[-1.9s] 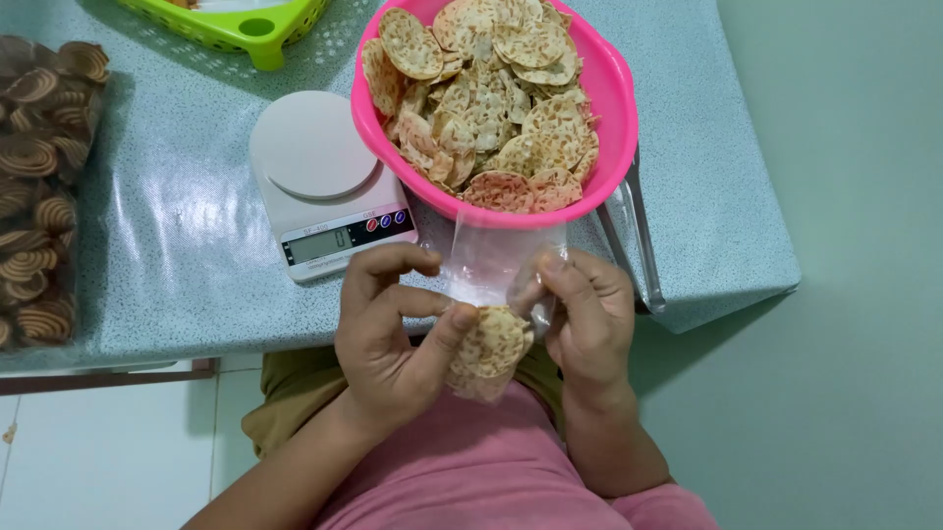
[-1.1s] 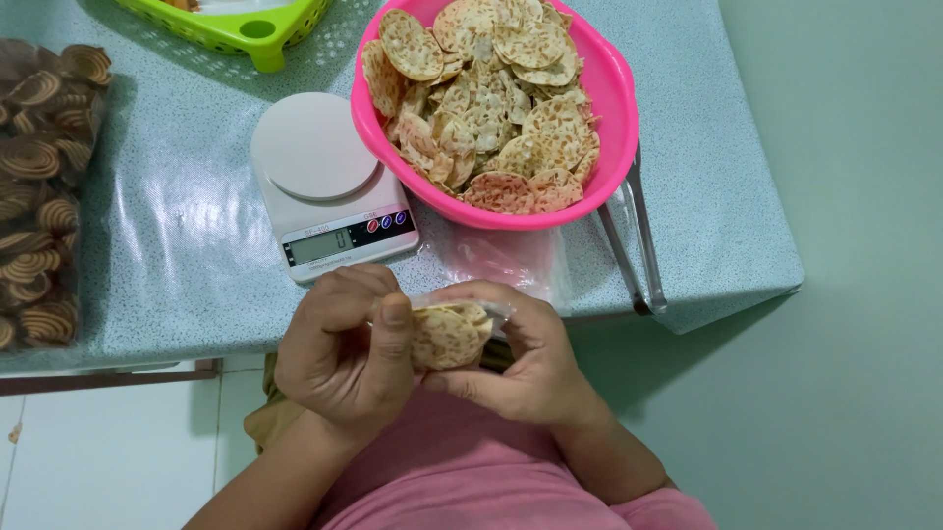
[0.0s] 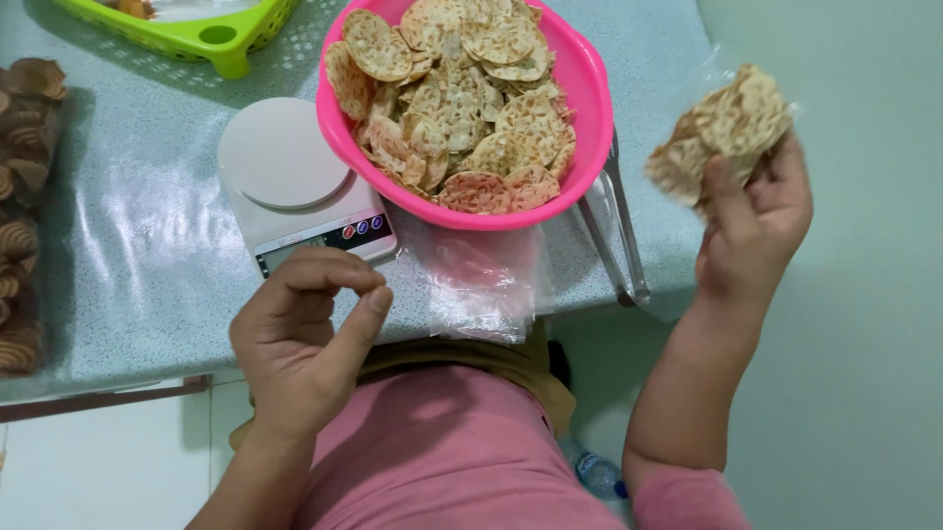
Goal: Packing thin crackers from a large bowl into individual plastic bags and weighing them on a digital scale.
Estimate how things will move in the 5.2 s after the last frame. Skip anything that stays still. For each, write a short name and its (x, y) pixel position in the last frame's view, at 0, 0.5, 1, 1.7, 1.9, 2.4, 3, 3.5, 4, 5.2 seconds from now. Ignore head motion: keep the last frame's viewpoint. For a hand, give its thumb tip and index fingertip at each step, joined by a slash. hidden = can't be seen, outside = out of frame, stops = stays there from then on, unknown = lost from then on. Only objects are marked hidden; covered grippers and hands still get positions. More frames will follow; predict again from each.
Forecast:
small clear bag packed with crackers: (722, 132) (704, 123) (710, 77) (688, 89) stops
clear plastic bag: hidden hidden hidden hidden (486, 286) (480, 280) (484, 286) (500, 281) (478, 364) (328, 315)
left hand: (382, 289)/(365, 285) (398, 280)/(377, 279) (390, 282)/(372, 282) (359, 254)/(360, 261) (382, 264)/(394, 273) (476, 304)/(486, 295) (510, 339)/(492, 273) (513, 343)/(493, 261) (469, 399)/(482, 382) (297, 271)/(309, 275)
right hand: (715, 154)/(762, 105) (717, 113)/(742, 101) (659, 112)/(706, 80) (520, 311)/(532, 255) (502, 267)/(499, 266) (511, 242)/(508, 244) (493, 263)/(500, 261) (547, 256)/(551, 247) (590, 358)/(551, 332) (559, 237)/(551, 238)

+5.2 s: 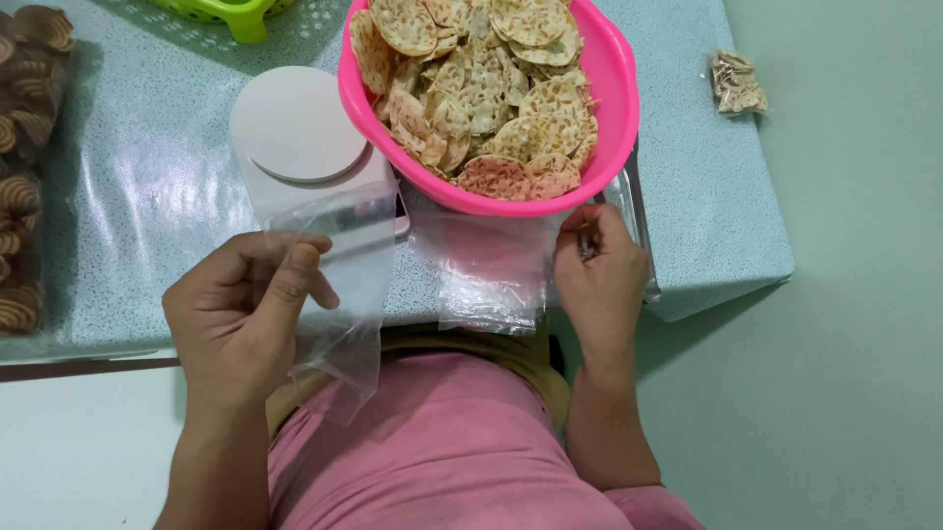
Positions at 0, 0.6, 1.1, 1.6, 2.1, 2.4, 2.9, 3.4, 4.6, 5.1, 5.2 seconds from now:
clear plastic bag: (336, 294) (388, 299) (410, 381) (406, 283) (416, 345) (408, 312) (393, 320) (421, 332) (450, 316) (428, 262) (425, 244)
left hand: (308, 247)/(319, 252) (375, 282)/(373, 302) (411, 356)/(413, 344) (275, 254)/(281, 245) (348, 302)/(362, 299) (348, 304)/(353, 296) (380, 301)/(367, 301) (417, 355)/(417, 337) (411, 320)/(392, 283) (308, 206)/(310, 200) (296, 204)/(328, 204)
right hand: (574, 231)/(566, 232) (513, 303)/(530, 270) (479, 313)/(486, 299) (534, 291)/(554, 290) (429, 369)/(425, 320) (450, 325)/(434, 317) (420, 350)/(446, 258) (462, 324)/(464, 306) (540, 293)/(532, 281) (565, 273)/(546, 250) (555, 278)/(541, 249)

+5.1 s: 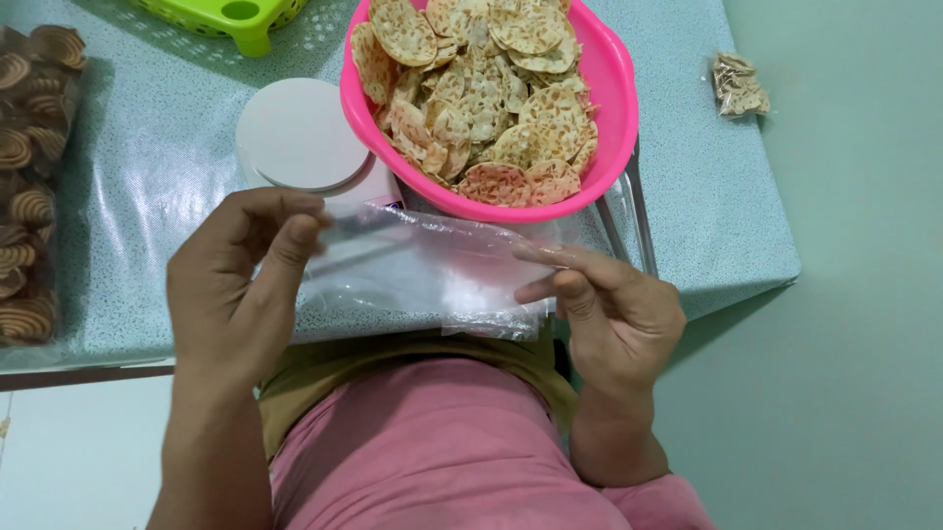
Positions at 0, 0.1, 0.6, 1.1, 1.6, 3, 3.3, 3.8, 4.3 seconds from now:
clear plastic bag: (427, 268) (424, 250) (434, 249) (408, 264) (432, 311) (381, 254) (362, 250) (358, 253) (355, 255)
slotted metal tongs: (629, 224) (629, 224) (629, 224) (629, 224) (629, 224) (627, 216) (663, 174) (594, 166) (526, 153)
left hand: (310, 214)/(312, 208) (298, 212)/(330, 212) (260, 220)/(306, 290) (503, 305)/(477, 230) (455, 335)/(452, 267) (375, 278)/(347, 233) (354, 269)/(324, 231) (354, 273)/(321, 231) (349, 275)/(318, 234)
right hand: (562, 277)/(544, 255) (552, 282)/(539, 253) (610, 268)/(584, 241) (513, 309)/(500, 257) (464, 426)/(461, 366) (587, 231)/(654, 189) (649, 213)/(681, 183) (621, 211)/(626, 171) (561, 192)/(567, 143)

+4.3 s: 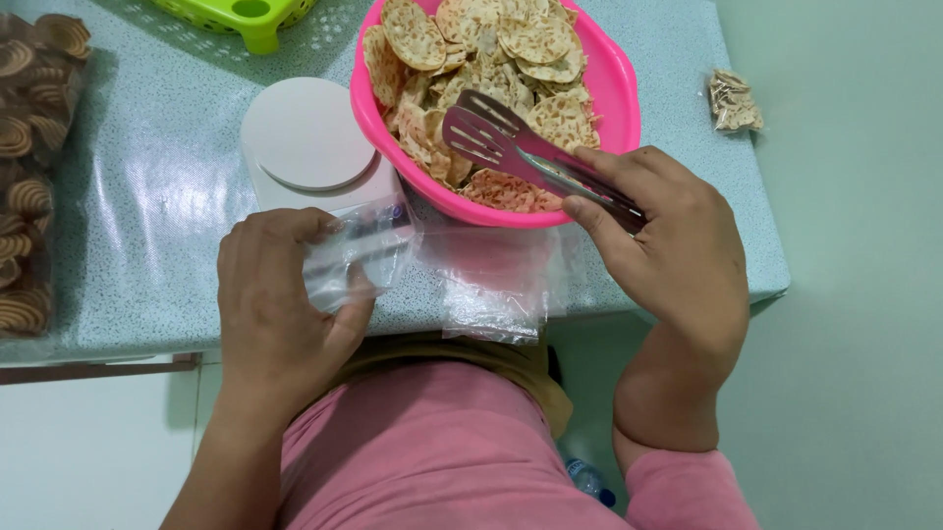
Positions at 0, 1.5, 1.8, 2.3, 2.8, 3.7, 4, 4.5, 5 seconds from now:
clear plastic bag: (362, 255) (362, 284) (458, 342) (472, 304) (450, 281) (427, 248) (420, 255) (433, 244) (434, 244)
slotted metal tongs: (538, 159) (490, 230) (454, 262) (639, 221) (667, 204) (678, 181) (667, 170) (632, 172) (619, 175)
curled thin cracker: hidden (352, 280) (435, 317) (402, 322) (367, 268) (360, 265) (356, 263) (362, 260) (365, 261)
left hand: (355, 275)/(326, 233) (382, 270)/(304, 263) (467, 303)/(480, 277) (456, 348)/(406, 300) (383, 309)/(385, 263) (342, 252)/(371, 234) (333, 237)/(373, 237) (334, 235)/(374, 234) (338, 237)/(378, 229)
right hand: (569, 198)/(576, 151) (550, 306)/(535, 224) (468, 304)/(469, 280) (534, 258)/(529, 271) (545, 244)/(540, 252) (709, 229)/(626, 175) (687, 227)/(631, 174) (654, 234)/(609, 202) (642, 235)/(607, 193)

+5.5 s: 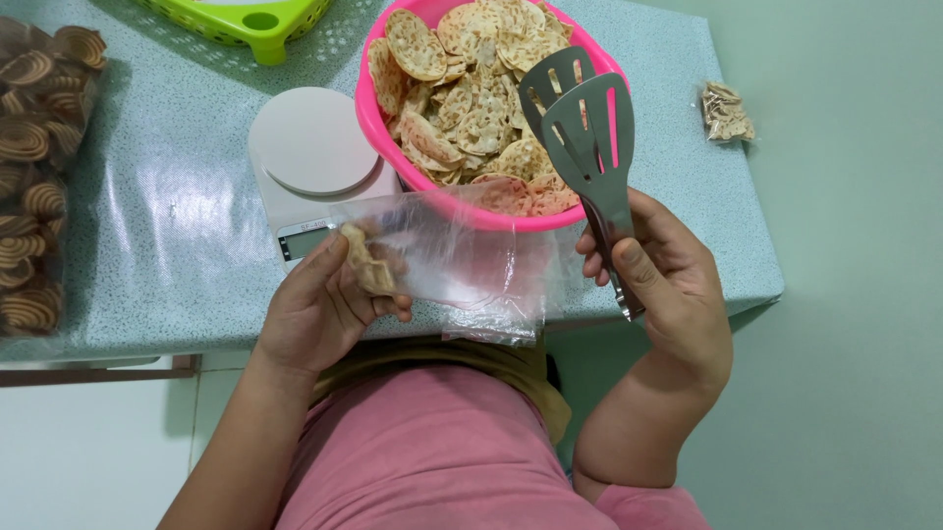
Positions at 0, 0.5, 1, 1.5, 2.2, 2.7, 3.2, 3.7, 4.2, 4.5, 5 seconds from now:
clear plastic bag: (435, 247) (434, 247) (373, 225) (396, 233) (304, 200) (360, 242) (391, 226) (396, 288) (417, 275) (419, 275) (425, 289)
slotted metal tongs: (600, 184) (594, 188) (553, 160) (528, 176) (661, 212) (613, 250) (592, 230) (603, 161) (589, 125) (569, 118) (550, 149)
curled thin cracker: (368, 262) (368, 262) (341, 251) (346, 255) (245, 248) (308, 263) (380, 284) hidden hidden hidden hidden
round thin cracker: hidden hidden hidden hidden (477, 140) (433, 231) (374, 264) (353, 263) (364, 278) (367, 275) (373, 279)
left hand: (343, 241)/(380, 232) (342, 240)/(382, 232) (321, 228)/(361, 209) (330, 240)/(348, 232) (216, 231)/(228, 219) (295, 252)/(301, 234) (353, 270)/(382, 243) (372, 267)/(380, 249) (378, 262)/(384, 242) (372, 259)/(380, 234) (385, 277)/(374, 241)
right hand: (619, 242)/(597, 190) (617, 242)/(597, 189) (577, 210)/(587, 157) (551, 205)/(561, 164) (693, 254)/(702, 194) (654, 292)/(644, 227) (636, 289)/(643, 204) (637, 205)/(640, 147) (622, 155)/(619, 120) (599, 147)/(596, 116) (582, 171)/(580, 151)

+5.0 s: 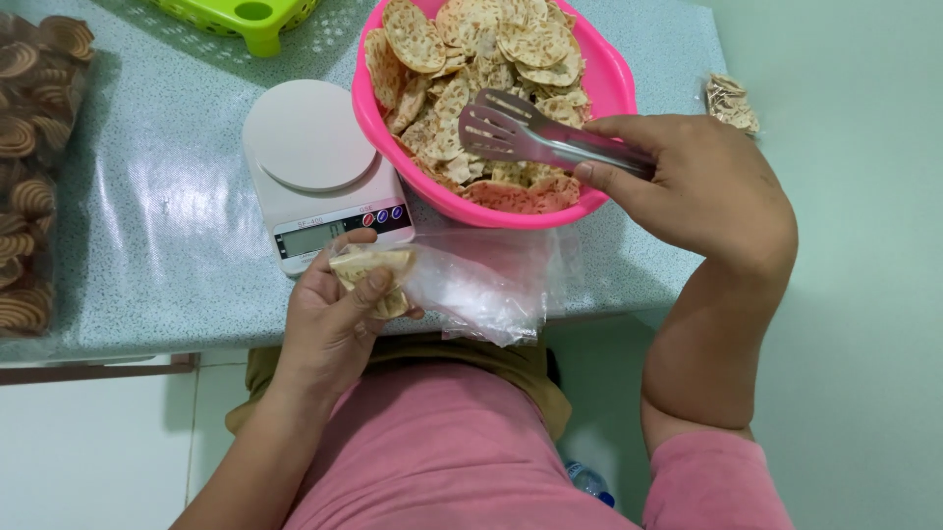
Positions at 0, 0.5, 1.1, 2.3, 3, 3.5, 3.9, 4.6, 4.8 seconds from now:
clear plastic bag: (424, 287) (429, 287) (397, 251) (405, 241) (405, 265) (408, 263) (416, 265) (456, 252) (456, 251)
slotted metal tongs: (553, 144) (526, 151) (555, 117) (562, 222) (563, 242) (588, 182) (488, 165) (637, 193) (598, 144)
round thin cracker: (371, 277) (379, 277) (339, 269) (360, 274) (394, 297) (387, 293) (393, 294) (410, 296) (398, 288)
thin speckled cracker pieces: hidden hidden (440, 115) (420, 222) (424, 280) (423, 256) (429, 261) (407, 275) (398, 264)
left hand: (384, 275)/(373, 238) (378, 269)/(380, 231) (333, 253)/(338, 222) (352, 263)/(349, 233) (371, 301)/(402, 241) (366, 276)/(374, 231) (368, 282)/(385, 240) (422, 302)/(436, 259) (418, 302)/(409, 234)
right hand: (585, 167)/(583, 146) (556, 175)/(557, 139) (591, 147)/(582, 116) (622, 255)/(617, 205) (626, 284)/(610, 218) (659, 244)/(631, 175) (485, 257)/(491, 259) (521, 274)/(515, 271) (529, 256)/(526, 200)

